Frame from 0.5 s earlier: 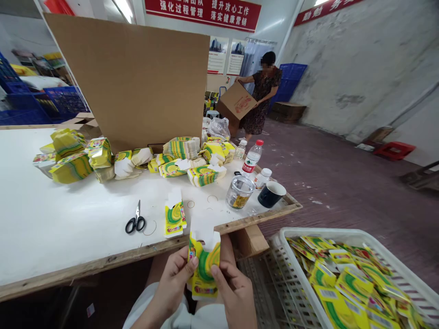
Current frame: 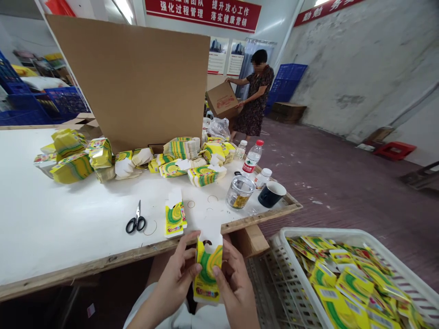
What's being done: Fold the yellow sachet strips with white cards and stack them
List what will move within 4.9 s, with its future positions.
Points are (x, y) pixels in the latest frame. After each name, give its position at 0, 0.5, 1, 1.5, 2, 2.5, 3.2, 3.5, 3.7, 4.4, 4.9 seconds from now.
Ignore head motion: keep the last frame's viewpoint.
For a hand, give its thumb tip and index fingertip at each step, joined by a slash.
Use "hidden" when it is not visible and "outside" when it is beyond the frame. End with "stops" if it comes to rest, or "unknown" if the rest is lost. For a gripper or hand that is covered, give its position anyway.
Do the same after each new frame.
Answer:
yellow and green small carton: (208, 269) (211, 287) (207, 279) (207, 280) (301, 245) (346, 302) stops
yellow and green small carton: (175, 214) (175, 214) (175, 214) (175, 214) (176, 210) (195, 231) (199, 268) (203, 264) (205, 264) (204, 286) (203, 274)
left hand: (203, 262)/(200, 234) (208, 285)/(207, 242) (207, 273)/(212, 248) (210, 274)/(212, 248) (190, 242)/(187, 216) (181, 249)/(193, 242) (197, 260)/(208, 252) (202, 252)/(200, 238) (202, 258)/(197, 233) (205, 276)/(209, 249) (200, 269)/(207, 247)
right hand: (217, 266)/(221, 242) (223, 262)/(222, 269) (215, 264)/(214, 248) (214, 267)/(217, 248) (282, 263)/(294, 264) (228, 252)/(217, 251) (208, 266)/(205, 263) (209, 264)/(208, 266) (212, 263)/(216, 245) (226, 262)/(221, 250) (211, 266)/(211, 252)

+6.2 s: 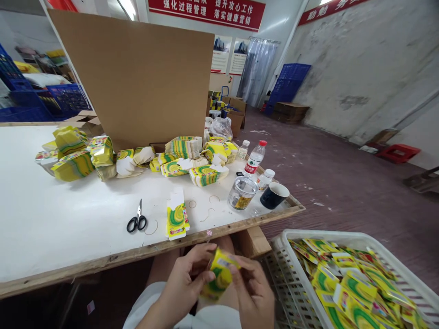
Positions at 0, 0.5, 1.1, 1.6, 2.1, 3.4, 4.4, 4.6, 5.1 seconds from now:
yellow and green small carton: (219, 273) (276, 286) (386, 310) stops
yellow and green small carton: (176, 218) (178, 213) (203, 267) (212, 265) (199, 276) (192, 288) (191, 271) (195, 262) (198, 268)
left hand: (213, 268)/(214, 245) (172, 235)/(182, 227) (197, 261)/(206, 240) (205, 258)/(213, 252) (198, 259)/(209, 254) (200, 279)/(207, 263) (200, 257)/(206, 246) (200, 257)/(204, 241) (203, 257)/(206, 241)
right hand: (242, 264)/(244, 260) (242, 258)/(235, 257) (215, 264)/(212, 258) (212, 267)/(206, 256) (214, 265)/(221, 246) (198, 281)/(205, 280) (205, 277)/(208, 248) (198, 278)/(192, 270) (201, 272)/(200, 271)

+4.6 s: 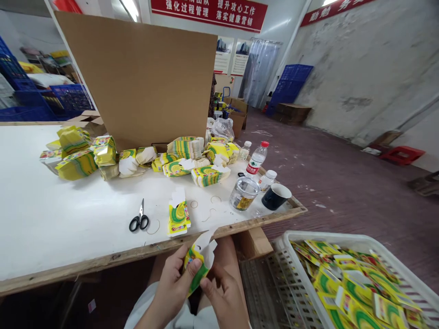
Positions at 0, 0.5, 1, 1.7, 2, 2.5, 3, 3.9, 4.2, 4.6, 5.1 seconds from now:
yellow and green small carton: (198, 262) (201, 268) (208, 261) (209, 260) (208, 262) (212, 270) (212, 292) (211, 280) (213, 281) (224, 288) hidden
left hand: (203, 257)/(206, 242) (205, 257)/(208, 241) (210, 267)/(216, 246) (207, 264)/(215, 258) (208, 260)/(213, 253) (206, 271)/(203, 237) (209, 303)/(209, 267) (212, 279)/(212, 244) (214, 280)/(212, 249) (218, 266)/(222, 246) (178, 239)/(184, 228)
right hand: (201, 278)/(194, 271) (203, 272)/(202, 272) (209, 269)/(204, 264) (210, 267)/(209, 255) (213, 267)/(208, 264) (223, 268)/(226, 244) (226, 267)/(220, 273) (215, 264)/(217, 247) (225, 258)/(221, 248) (247, 263)/(246, 260) (246, 261)/(241, 260)

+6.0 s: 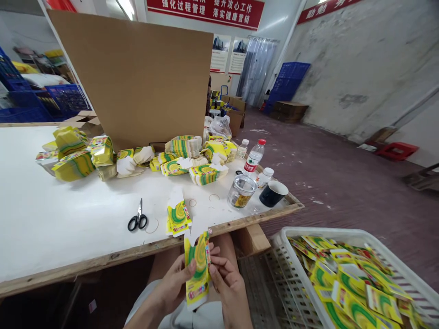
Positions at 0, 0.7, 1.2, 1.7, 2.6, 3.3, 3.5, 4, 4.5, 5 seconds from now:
yellow and green small carton: (197, 268) (204, 261) (206, 285) (206, 276) (208, 281) (353, 303) hidden hidden hidden hidden
yellow and green small carton: (178, 215) (178, 215) (178, 215) (178, 215) (178, 215) (177, 215) (192, 225) (203, 268) (214, 270) (216, 264)
left hand: (194, 259)/(208, 247) (204, 253)/(208, 250) (205, 281)/(204, 260) (206, 271)/(209, 249) (212, 273)/(213, 252) (178, 233)/(184, 227) (179, 246)/(189, 237) (197, 259)/(207, 247) (209, 270)/(216, 251) (206, 247)/(214, 234)
right hand: (210, 264)/(208, 259) (210, 266)/(209, 272) (218, 265)/(215, 260) (220, 261)/(216, 248) (219, 259)/(218, 254) (272, 260)/(271, 262) (235, 255)/(225, 253) (213, 268)/(212, 263) (212, 266)/(211, 261) (328, 304)/(346, 302)

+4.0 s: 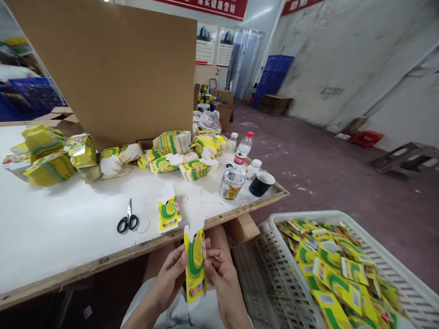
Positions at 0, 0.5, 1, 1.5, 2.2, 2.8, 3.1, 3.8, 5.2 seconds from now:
yellow and green small carton: (195, 262) (203, 263) (203, 256) (212, 264) (214, 265) (209, 267) (215, 261) (222, 302) (300, 226)
left hand: (189, 254)/(199, 241) (201, 263)/(207, 244) (197, 241)/(205, 228) (210, 255)/(216, 243) (216, 259)/(217, 247) (216, 254)/(212, 246) (217, 259)/(208, 239) (226, 291)/(224, 249) (231, 263)/(227, 240)
right hand: (205, 260)/(205, 256) (204, 259)/(204, 254) (311, 279)/(326, 276) (285, 250)/(286, 244) (214, 275)/(206, 285) (212, 279)/(210, 298) (227, 268)/(225, 258) (237, 273)/(233, 276) (315, 223)/(319, 223)

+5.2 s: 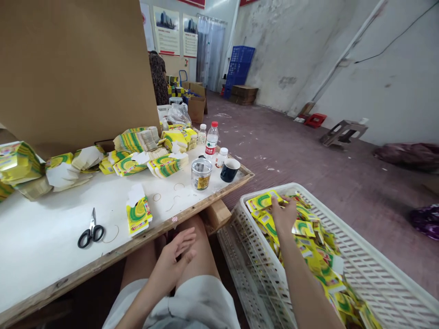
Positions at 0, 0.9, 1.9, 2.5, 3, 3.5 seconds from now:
yellow and green small carton: (264, 201) (309, 251) stops
yellow and green small carton: hidden (287, 322) outside hidden hidden hidden
left hand: (199, 248)/(196, 228) (276, 242)/(285, 238) (321, 306)/(323, 282) (327, 310)/(336, 284) (324, 309)/(338, 283) (323, 306)/(339, 281)
right hand: (271, 196)/(275, 195) (315, 295)/(314, 305) outside unknown

